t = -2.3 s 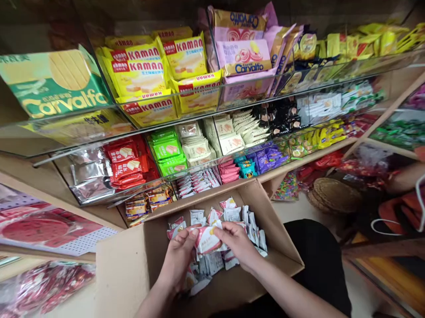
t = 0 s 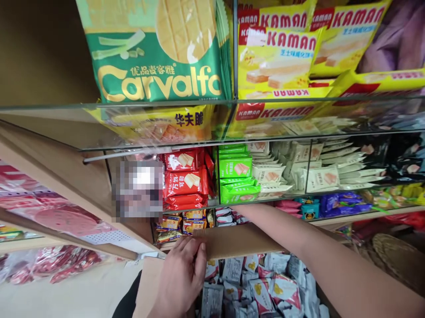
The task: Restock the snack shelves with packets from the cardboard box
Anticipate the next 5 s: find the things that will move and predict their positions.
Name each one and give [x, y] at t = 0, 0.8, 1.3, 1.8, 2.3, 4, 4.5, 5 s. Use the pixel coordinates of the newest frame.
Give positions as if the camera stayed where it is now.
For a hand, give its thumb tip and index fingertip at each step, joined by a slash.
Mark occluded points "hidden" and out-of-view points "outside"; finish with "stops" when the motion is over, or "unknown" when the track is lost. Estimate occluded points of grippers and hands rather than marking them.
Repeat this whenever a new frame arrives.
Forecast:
pink and white snack packet: hidden hidden [286, 296] outside outside hidden hidden hidden
left hand: [203, 247]/[208, 246] [206, 241]/[202, 240] [219, 265]/[220, 248] outside/[285, 296] outside/[267, 286] [216, 247]/[215, 247] stops

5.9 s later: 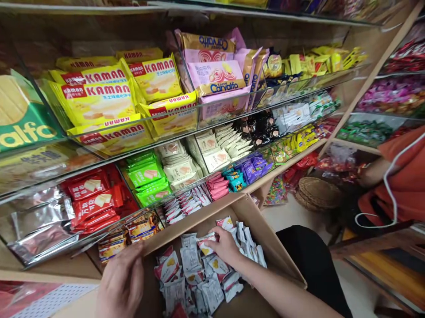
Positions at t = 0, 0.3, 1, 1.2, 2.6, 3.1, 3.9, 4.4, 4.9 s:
pink and white snack packet: [207, 245] [210, 253] [212, 257] [211, 249] hidden hidden hidden hidden hidden
left hand: [149, 260]/[149, 246] [203, 245]/[203, 238] [197, 252]/[198, 263] [193, 250]/[196, 257] [142, 252]/[145, 258] [142, 252]/[147, 256] [141, 250]/[144, 255] [142, 249]/[142, 261] [166, 277]/[166, 259]
right hand: [206, 243]/[208, 236] [216, 242]/[218, 237] [222, 242]/[222, 247] [210, 259]/[206, 257] unknown

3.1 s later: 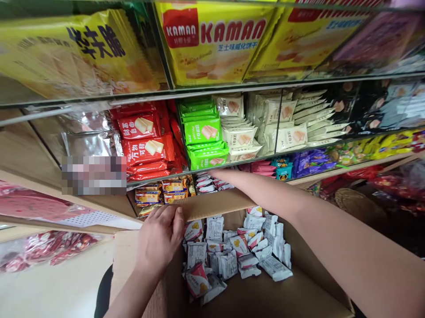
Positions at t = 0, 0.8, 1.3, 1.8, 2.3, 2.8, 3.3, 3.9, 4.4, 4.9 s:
pink and white snack packet: hidden hidden [217, 236] [239, 256] [254, 258] [257, 271] [259, 256] [248, 204] [227, 183] hidden
left hand: [181, 211]/[183, 215] [181, 209]/[180, 213] [182, 208]/[178, 218] [213, 250]/[208, 228] [246, 258]/[229, 232] [242, 257]/[238, 267] [240, 254]/[231, 247] [188, 218]/[185, 211] [177, 210]/[177, 217] [176, 212]/[178, 217]
right hand: [207, 159]/[207, 160] [220, 256]/[220, 248] [215, 244]/[219, 221] [249, 259]/[253, 259] [280, 262]/[274, 250] [273, 250]/[262, 258] [262, 267]/[252, 257] [255, 214]/[246, 204] [234, 187]/[224, 178] [205, 170]/[204, 171]

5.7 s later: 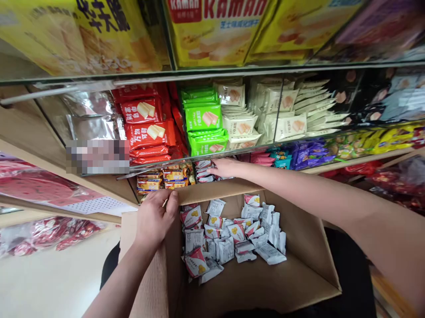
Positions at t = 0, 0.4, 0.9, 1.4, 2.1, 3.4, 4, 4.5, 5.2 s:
left hand: [175, 194]/[176, 198] [176, 191]/[175, 197] [176, 191]/[174, 196] [238, 249]/[235, 235] [233, 235]/[234, 243] [181, 196]/[181, 201] [180, 195]/[180, 201] stops
right hand: [208, 173]/[210, 166] [225, 270]/[223, 258] [220, 269]/[219, 267] [251, 242]/[251, 250] [257, 230]/[258, 241] [198, 166]/[200, 168] [201, 170]/[195, 164] [213, 183]/[209, 173] [215, 237]/[213, 235]

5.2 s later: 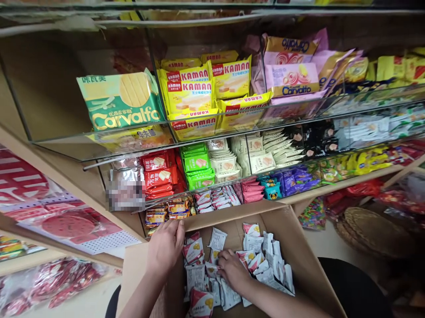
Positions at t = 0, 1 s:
left hand: [183, 223]/[182, 230] [234, 255]/[230, 255]
right hand: [220, 272]/[218, 270] [246, 245]/[246, 260]

